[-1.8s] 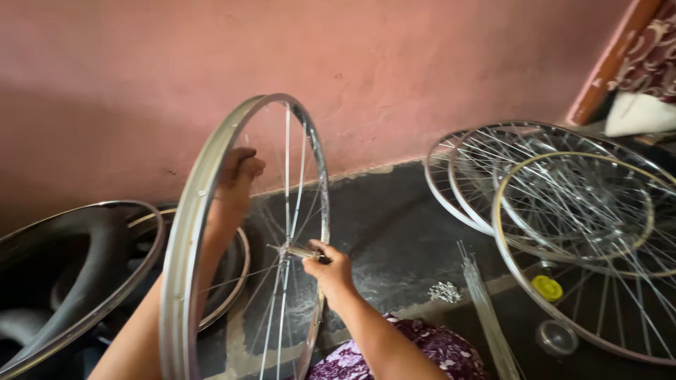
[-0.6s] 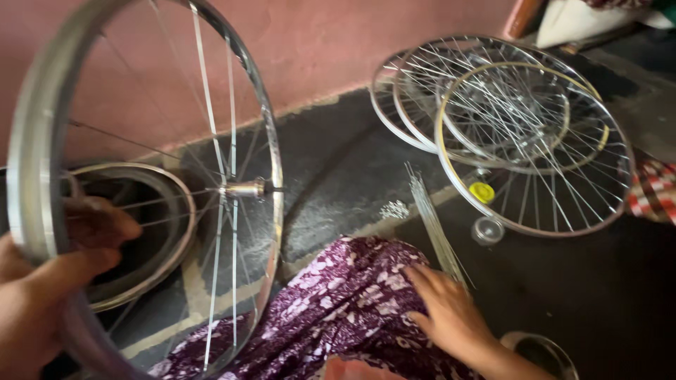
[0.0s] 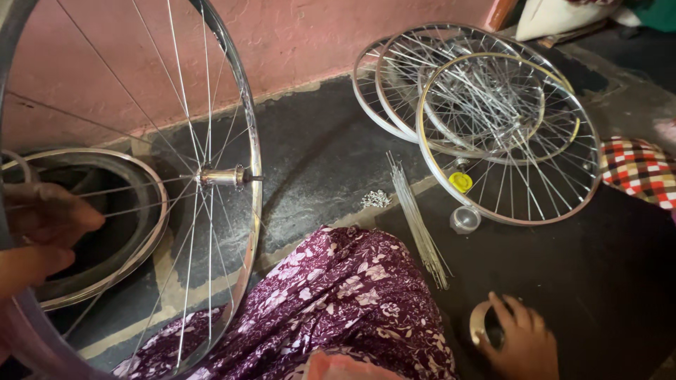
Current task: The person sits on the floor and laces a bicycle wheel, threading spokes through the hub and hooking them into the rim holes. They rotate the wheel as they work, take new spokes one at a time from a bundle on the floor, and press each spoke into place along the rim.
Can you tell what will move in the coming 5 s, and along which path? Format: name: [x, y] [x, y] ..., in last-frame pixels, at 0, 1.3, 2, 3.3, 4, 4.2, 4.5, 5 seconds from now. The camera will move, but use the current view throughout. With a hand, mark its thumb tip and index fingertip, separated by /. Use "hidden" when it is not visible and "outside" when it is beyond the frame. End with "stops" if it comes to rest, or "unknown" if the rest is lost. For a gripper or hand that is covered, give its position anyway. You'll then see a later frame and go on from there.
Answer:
partly laced silver bicycle wheel: [164, 177] [162, 151] [214, 136] [216, 91] [207, 90] [198, 84] [200, 87] [214, 96]
round steel pot: [501, 329] [480, 239] hidden hidden [464, 173] stops
left hand: [60, 262]/[80, 219] [40, 198]/[79, 153] [52, 160]/[102, 113] outside outside outside outside outside
right hand: [478, 336]/[493, 295] [462, 226]/[486, 206] [271, 185]/[253, 172] [250, 166]/[239, 152] [233, 153]/[228, 154] [232, 122]/[221, 123] [211, 107]/[197, 110] [231, 110]/[219, 105]

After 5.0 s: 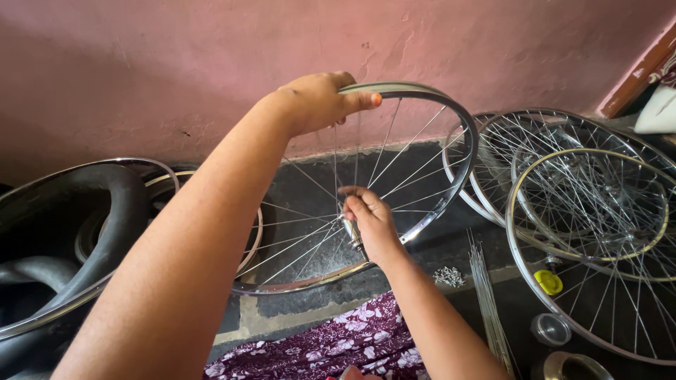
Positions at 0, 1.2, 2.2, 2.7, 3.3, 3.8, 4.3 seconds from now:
left hand: [381, 100]/[352, 99] [321, 104]/[324, 108] [320, 107]/[323, 114] [318, 106]/[320, 116] [317, 108]/[321, 115] [318, 109]/[320, 118] [314, 109]/[316, 118]
right hand: [348, 199]/[340, 193] [356, 197]/[355, 194] [354, 200]/[353, 199] stops

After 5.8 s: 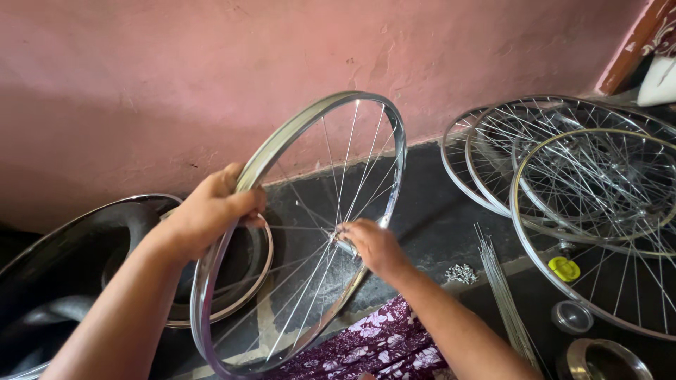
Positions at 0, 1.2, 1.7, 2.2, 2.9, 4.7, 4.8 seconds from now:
partly laced silver bicycle wheel: [312, 232] [268, 234] [267, 219] [298, 184] [292, 196] [320, 227] [316, 226]
left hand: [262, 199]/[265, 189] [192, 320]/[216, 300] [171, 269]/[187, 273] [237, 179]/[244, 170] [256, 231]/[267, 197] [362, 289]/[369, 288] [361, 282]/[369, 280]
right hand: [348, 233]/[340, 225] [413, 270]/[411, 256] [477, 264]/[478, 253] [471, 263]/[477, 262] [410, 296]/[408, 299] [388, 367]/[384, 368] [388, 367]/[387, 366]

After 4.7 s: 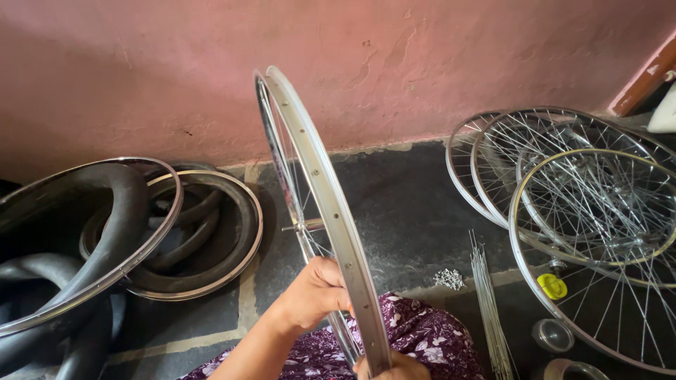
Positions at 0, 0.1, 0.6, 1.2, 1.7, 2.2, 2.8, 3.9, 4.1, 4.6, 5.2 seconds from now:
partly laced silver bicycle wheel: [315, 224] [312, 223] [312, 220] [306, 218] [307, 217] [302, 216] stops
left hand: [354, 300]/[361, 299] [354, 292]/[361, 290] [360, 287]/[368, 287] [356, 284]/[367, 284] [354, 281]/[366, 284] [354, 281]/[365, 283] [358, 280]/[366, 283] [354, 294]/[362, 296] [352, 298]/[362, 292] [349, 295]/[361, 291] [348, 290]/[357, 286]
right hand: [366, 373]/[362, 374] [367, 376]/[366, 374] [399, 310]/[407, 292] [364, 297]/[367, 287] [366, 298]/[371, 290] [364, 296]/[367, 290] [364, 295]/[365, 289] [374, 312]/[365, 303] [373, 303]/[365, 299] [366, 305]/[363, 299] [370, 309]/[364, 297]

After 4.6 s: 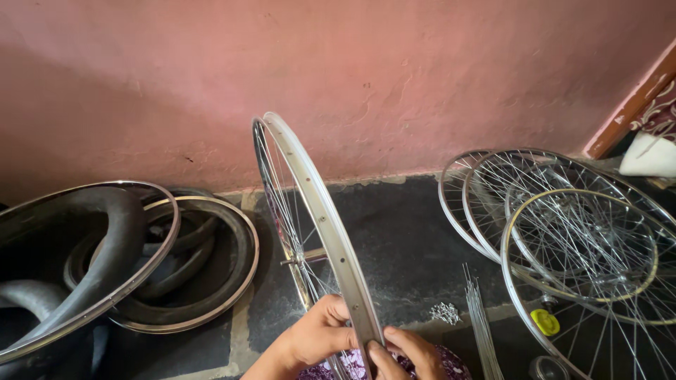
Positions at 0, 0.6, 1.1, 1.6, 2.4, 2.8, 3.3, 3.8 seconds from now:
partly laced silver bicycle wheel: [313, 253] [315, 257] [315, 258] [315, 255] [316, 254] [316, 252] [310, 246] [247, 247]
left hand: [366, 340]/[377, 336] [366, 335]/[374, 330] [366, 342]/[375, 332] [366, 338]/[374, 333] [371, 336]/[379, 337] [369, 330]/[377, 338] [320, 322]/[330, 288] [167, 353]/[174, 312]
right hand: [378, 349]/[376, 343] [385, 354]/[381, 342] [373, 351]/[380, 347] [377, 351]/[378, 346] outside/[411, 342] outside/[395, 337] outside/[344, 325] [380, 348]/[377, 328]

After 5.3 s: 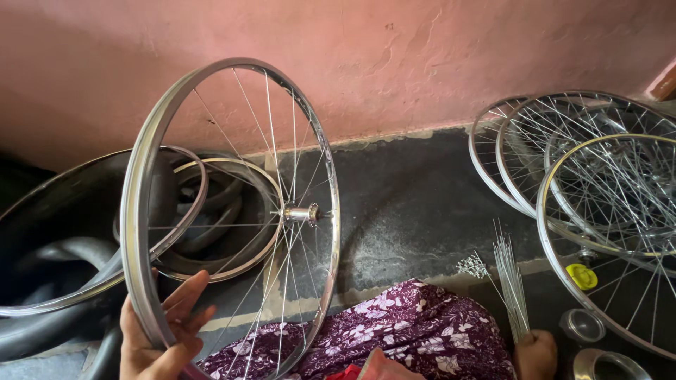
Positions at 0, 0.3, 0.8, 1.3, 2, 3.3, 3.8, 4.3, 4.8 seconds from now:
partly laced silver bicycle wheel: [251, 216] [267, 212] [295, 201] [302, 200] [306, 201] [319, 213] [314, 209] stops
thin steel spoke: hidden [496, 254] [412, 242] [403, 237] [403, 231] hidden hidden hidden [410, 231]
left hand: [192, 342]/[149, 269] [196, 335]/[161, 262] [201, 304]/[187, 229] [211, 296]/[194, 221] [216, 305]/[200, 230] [321, 206]/[321, 199] [329, 198]/[335, 195] [337, 202]/[344, 206] [340, 205]/[344, 205]
right hand: [528, 318]/[531, 321] [507, 287]/[511, 284] [460, 272]/[452, 259] [454, 268]/[442, 253] [449, 260]/[437, 244] [360, 223]/[367, 208] [364, 228]/[360, 207] [370, 225]/[366, 216] [365, 229]/[362, 219]

